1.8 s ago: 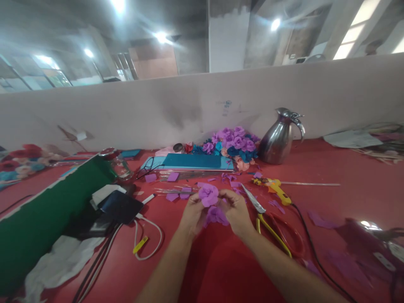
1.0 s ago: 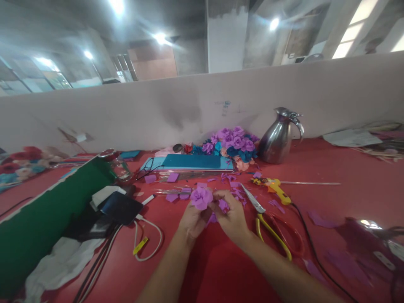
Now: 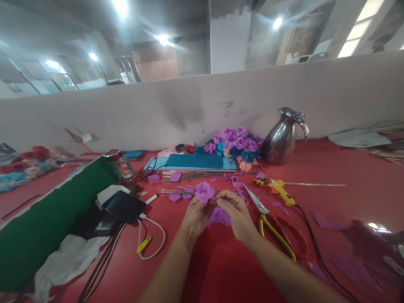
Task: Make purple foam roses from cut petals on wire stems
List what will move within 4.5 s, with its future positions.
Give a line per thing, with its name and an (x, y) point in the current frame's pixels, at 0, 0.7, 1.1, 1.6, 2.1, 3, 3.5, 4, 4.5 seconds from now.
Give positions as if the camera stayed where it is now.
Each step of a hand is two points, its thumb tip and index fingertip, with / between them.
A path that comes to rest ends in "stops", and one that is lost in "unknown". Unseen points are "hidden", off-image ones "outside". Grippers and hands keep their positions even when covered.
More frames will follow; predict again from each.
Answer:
purple foam rose: (204, 192) (213, 193) (216, 196) (215, 197) (215, 198) (205, 199) (212, 194) stops
left hand: (211, 197)/(210, 194) (216, 196)/(216, 193) (218, 199)/(218, 192) (216, 197)/(215, 200) (218, 199)/(215, 201) (212, 198)/(205, 197) (208, 196)/(210, 195) (206, 195)/(210, 199) (205, 193)/(208, 201)
right hand: (217, 200)/(216, 203) (225, 194)/(221, 190) (224, 195)/(220, 192) (226, 195)/(222, 195) (225, 195)/(220, 198) (226, 195)/(223, 196) (224, 198)/(220, 198) stops

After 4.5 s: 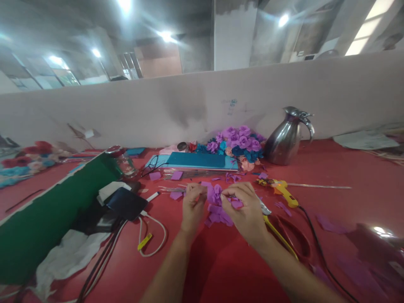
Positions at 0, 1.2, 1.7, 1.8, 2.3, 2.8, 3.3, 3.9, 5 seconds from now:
purple foam rose: (214, 194) (215, 199) (210, 196) (209, 194) (214, 196) (215, 196) (210, 192) (207, 190) (203, 183)
left hand: (207, 192)/(209, 200) (210, 193)/(215, 201) (214, 198)/(212, 195) (214, 196)/(212, 193) (217, 199)/(220, 196) (217, 197)/(220, 194) (215, 197)/(213, 194) (215, 196)/(212, 193) (207, 191)/(207, 193)
right hand: (224, 196)/(223, 200) (224, 200)/(223, 207) (226, 193)/(221, 191) (225, 192)/(220, 188) (223, 195)/(221, 191) (225, 195)/(222, 196) (226, 194)/(224, 197) (215, 203)/(208, 201) (212, 208)/(209, 211)

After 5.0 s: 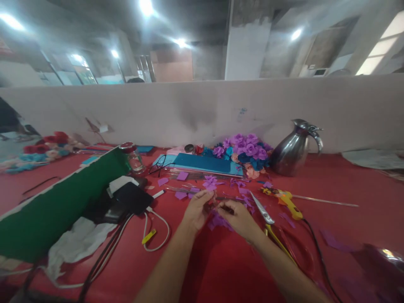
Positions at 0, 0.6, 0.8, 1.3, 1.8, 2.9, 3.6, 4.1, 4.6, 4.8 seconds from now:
purple foam rose: (211, 184) (222, 192) (223, 193) (267, 146) (263, 136) (262, 145) hidden hidden hidden hidden
left hand: (214, 193)/(213, 195) (218, 197)/(218, 197) (217, 198)/(219, 195) (205, 190)/(202, 177) (207, 194)/(212, 182) (180, 187)/(174, 180) (210, 198)/(213, 198) (216, 189)/(220, 192) (212, 184)/(216, 187) (210, 182)/(216, 187)
right hand: (217, 210)/(214, 213) (231, 195)/(228, 187) (230, 193)/(226, 193) (277, 149)/(274, 150) (269, 133)/(269, 135) (223, 239)/(215, 237) (222, 251)/(216, 252) (223, 248)/(219, 249) stops

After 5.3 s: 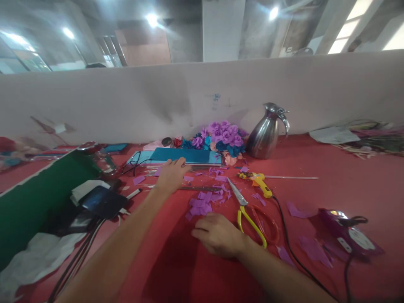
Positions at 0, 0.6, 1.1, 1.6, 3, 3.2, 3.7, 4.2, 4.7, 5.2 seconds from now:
scissors with yellow and red handles: (244, 205) (244, 205) (244, 205) (244, 205) hidden (222, 273) (191, 259) (189, 260) (187, 261) (185, 254)
long thin wire: hidden hidden hidden hidden (164, 244) (169, 239) (170, 232) (170, 235) (173, 230) (172, 229)
left hand: (182, 170)/(189, 170) (164, 210)/(173, 204) (121, 239)/(135, 229) outside/(99, 281) (136, 276)/(145, 266) (143, 271)/(150, 261) (149, 268)/(157, 257) (147, 269)/(155, 260) (146, 269)/(154, 259) (149, 269)/(157, 257)
right hand: (199, 237)/(198, 239) (189, 206)/(185, 198) (195, 201)/(191, 202) (188, 225)/(184, 226) unknown

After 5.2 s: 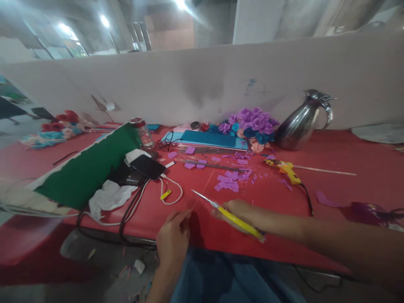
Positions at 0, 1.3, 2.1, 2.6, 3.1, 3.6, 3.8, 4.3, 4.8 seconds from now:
scissors with yellow and red handles: (219, 208) (220, 209) (241, 205) (243, 206) (258, 197) (273, 187) stops
long thin wire: (203, 193) (190, 200) (222, 151) hidden hidden hidden hidden hidden hidden
short wire stem: hidden hidden (210, 179) (209, 181) (198, 168) (211, 173) (212, 170) (212, 165) (224, 178)
left hand: (186, 216)/(191, 211) (175, 212)/(179, 212) (212, 153)/(217, 151) (207, 178)/(208, 179) (195, 172)/(199, 168) (208, 175)/(210, 174) (211, 173)/(214, 172) (210, 168)/(213, 166) (224, 180)/(226, 179)
right hand: (211, 214)/(231, 226) (214, 220)/(229, 226) (255, 212)/(241, 199) (264, 211)/(256, 204) (278, 209)/(274, 203) (285, 202)/(288, 203) (292, 199)/(287, 191) (292, 169)/(289, 166) (241, 177)/(236, 175)

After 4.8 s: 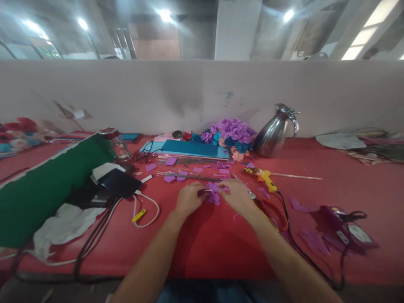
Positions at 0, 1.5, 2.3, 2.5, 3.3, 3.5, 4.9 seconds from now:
yellow hot glue gun: (264, 176) (264, 176) (267, 169) (249, 166) (209, 186) stops
purple foam petal: (214, 189) (207, 186) (192, 191) (187, 191) stops
left hand: (206, 194)/(208, 193) (208, 183)/(206, 183) (190, 189)/(189, 189) (186, 190)/(184, 190) (185, 193)/(186, 192) stops
right hand: (222, 189)/(217, 188) (209, 193)/(209, 196) (263, 174)/(265, 178) (245, 179)/(246, 177) (208, 195)/(207, 190) stops

